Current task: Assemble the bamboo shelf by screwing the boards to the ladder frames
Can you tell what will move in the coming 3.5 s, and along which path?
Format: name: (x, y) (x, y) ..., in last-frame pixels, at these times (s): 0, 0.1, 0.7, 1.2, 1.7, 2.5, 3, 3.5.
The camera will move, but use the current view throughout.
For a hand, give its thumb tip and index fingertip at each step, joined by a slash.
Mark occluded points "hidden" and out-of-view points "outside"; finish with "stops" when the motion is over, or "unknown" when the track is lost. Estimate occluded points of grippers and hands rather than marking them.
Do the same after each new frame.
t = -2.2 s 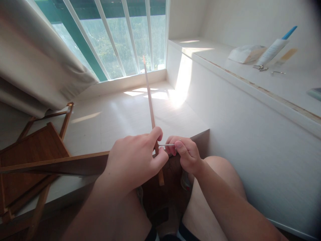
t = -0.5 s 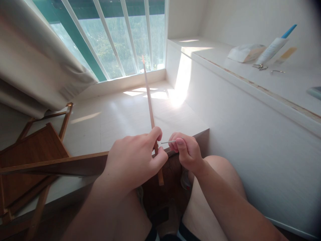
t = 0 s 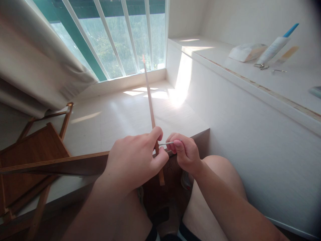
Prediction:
bamboo shelf board: (83, 165) (83, 165) (83, 165) (83, 165) (83, 165) (100, 173) stops
small metal hex key: (167, 143) (167, 143) (167, 144) (167, 144) (166, 143) (170, 130) hidden hidden
left hand: (160, 147)/(156, 145) (160, 146)/(156, 145) (159, 147)/(156, 144) (159, 148)/(155, 145) (161, 148)/(158, 140) (141, 137)/(145, 121) (69, 230)/(81, 217) (104, 235)/(112, 217)
right hand: (175, 141)/(172, 152) (175, 141)/(172, 152) (175, 140)/(177, 158) (175, 138)/(179, 159) (175, 138)/(178, 156) (178, 129)/(168, 139) (198, 131)/(191, 132) (197, 151)/(201, 149)

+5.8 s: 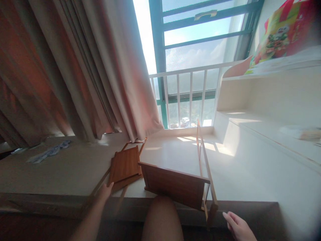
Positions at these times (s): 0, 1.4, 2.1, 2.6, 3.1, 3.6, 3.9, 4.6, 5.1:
bamboo shelf board: hidden (125, 156) (138, 132) (158, 133) (167, 138) (170, 144) (171, 152) (179, 154) (178, 152)
right hand: (222, 213)/(230, 226) (214, 210)/(222, 221) (217, 201)/(222, 211) (208, 131)/(210, 122) (196, 131)/(196, 126) (195, 139)/(194, 139) (193, 146)/(194, 146) (198, 139)/(197, 139) (205, 153)/(200, 159)

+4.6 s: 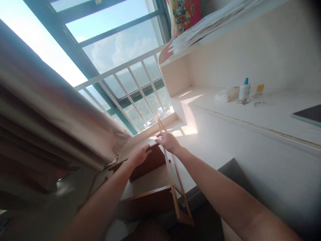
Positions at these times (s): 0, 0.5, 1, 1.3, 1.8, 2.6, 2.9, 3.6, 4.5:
bamboo ladder frame: (172, 167) (173, 166) (177, 163) (172, 161) (166, 159) (162, 161) (162, 161) (167, 158) (164, 159)
bamboo shelf board: (146, 204) (145, 204) (147, 195) (137, 197) (124, 181) hidden hidden (123, 174) (123, 174)
bamboo shelf board: (149, 163) (150, 158) (158, 149) (162, 148) (162, 148) (163, 148) (164, 148) (158, 147) (152, 146)
left hand: (150, 153)/(149, 149) (155, 145)/(153, 142) (159, 143)/(158, 140) (160, 143)/(159, 139) (166, 144)/(165, 141) (169, 143)/(168, 140) (169, 145)/(167, 145) (167, 143)/(166, 146) (164, 146)/(167, 151)
right hand: (158, 141)/(159, 139) (168, 153)/(167, 160) (165, 161)/(167, 168) (156, 164)/(155, 169) (142, 173)/(140, 174) unknown

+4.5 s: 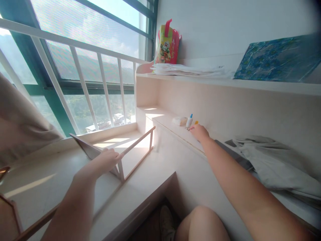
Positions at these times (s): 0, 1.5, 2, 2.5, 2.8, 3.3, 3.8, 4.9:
bamboo ladder frame: (110, 175) (116, 180) (115, 179) (115, 178) stops
bamboo shelf board: (98, 157) (110, 160) (115, 158) (115, 158) (115, 157) (117, 156) (114, 155) (111, 156)
small metal screw: (189, 129) (123, 162) (125, 161) (124, 161) (122, 162) (121, 160) (123, 159) (125, 161)
left hand: (115, 158)/(118, 164) (124, 164)/(115, 170) (126, 164)/(119, 163) (125, 164)/(122, 160) (120, 166)/(126, 158) (122, 165)/(130, 152) (124, 163)/(135, 149) (126, 164)/(136, 158)
right hand: (191, 131)/(190, 130) (126, 162)/(124, 161) (127, 162)/(125, 162) (125, 162)/(124, 162) (122, 162)/(123, 163) (122, 160)/(126, 164) (125, 159)/(125, 166) (127, 162)/(126, 167)

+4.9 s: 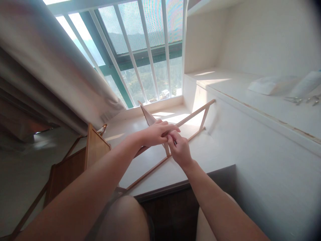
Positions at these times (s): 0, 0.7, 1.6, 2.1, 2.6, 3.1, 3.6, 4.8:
left hand: (169, 138)/(179, 134) (167, 138)/(180, 133) (171, 127)/(178, 133) (171, 127)/(178, 133) (172, 127)/(180, 134) (172, 129)/(179, 134) (167, 135)/(179, 134) (171, 130)/(179, 133)
right hand: (169, 136)/(168, 141) (168, 137)/(168, 142) (167, 138)/(169, 135) (167, 138)/(169, 135) (167, 137)/(168, 136) (173, 138)/(170, 136) (175, 138)/(173, 135) (175, 142)/(177, 146)

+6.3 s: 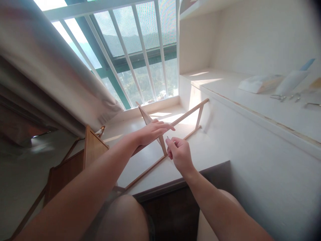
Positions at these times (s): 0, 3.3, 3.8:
bamboo ladder frame: (154, 148) (143, 158) (143, 158)
bamboo shelf board: (152, 127) (136, 134) (136, 134)
small metal hex key: (168, 139) (205, 185) (187, 153)
right hand: (167, 139)/(171, 152) (213, 190)/(208, 199) (191, 156)/(186, 165)

